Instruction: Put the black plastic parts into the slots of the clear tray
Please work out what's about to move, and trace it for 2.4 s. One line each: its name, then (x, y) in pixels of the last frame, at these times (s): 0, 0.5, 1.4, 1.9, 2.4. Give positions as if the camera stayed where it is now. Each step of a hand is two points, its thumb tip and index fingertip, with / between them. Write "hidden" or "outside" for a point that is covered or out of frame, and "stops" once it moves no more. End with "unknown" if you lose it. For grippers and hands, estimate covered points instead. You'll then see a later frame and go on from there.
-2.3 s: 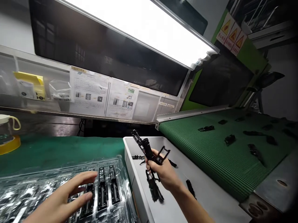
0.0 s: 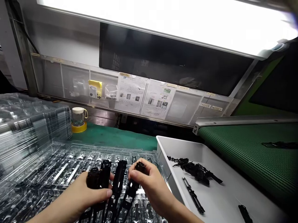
bunch of black plastic parts: (122, 185) (125, 193) (120, 161) (117, 172) (118, 174)
right hand: (129, 174)/(133, 174) (121, 203)/(121, 192) (123, 166)/(119, 162) (117, 196)/(114, 175) (117, 194)/(116, 169)

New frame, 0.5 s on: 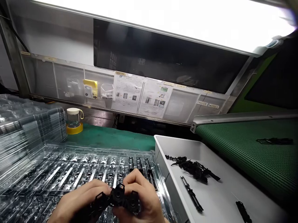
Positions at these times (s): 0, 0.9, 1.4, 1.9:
bunch of black plastic parts: (119, 199) (115, 163) (113, 175) (113, 177)
right hand: (114, 211)/(114, 199) (119, 169)/(114, 165) (113, 201)/(109, 178) (112, 199)/(111, 172)

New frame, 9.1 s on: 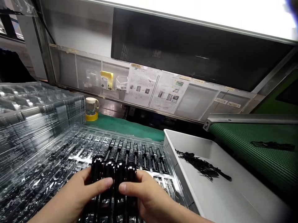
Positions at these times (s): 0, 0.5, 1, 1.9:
bunch of black plastic parts: (113, 183) (115, 187) (119, 161) (82, 142)
right hand: (120, 188)/(114, 179) (113, 200)/(114, 189) (118, 155)/(117, 152) (85, 156)/(83, 145)

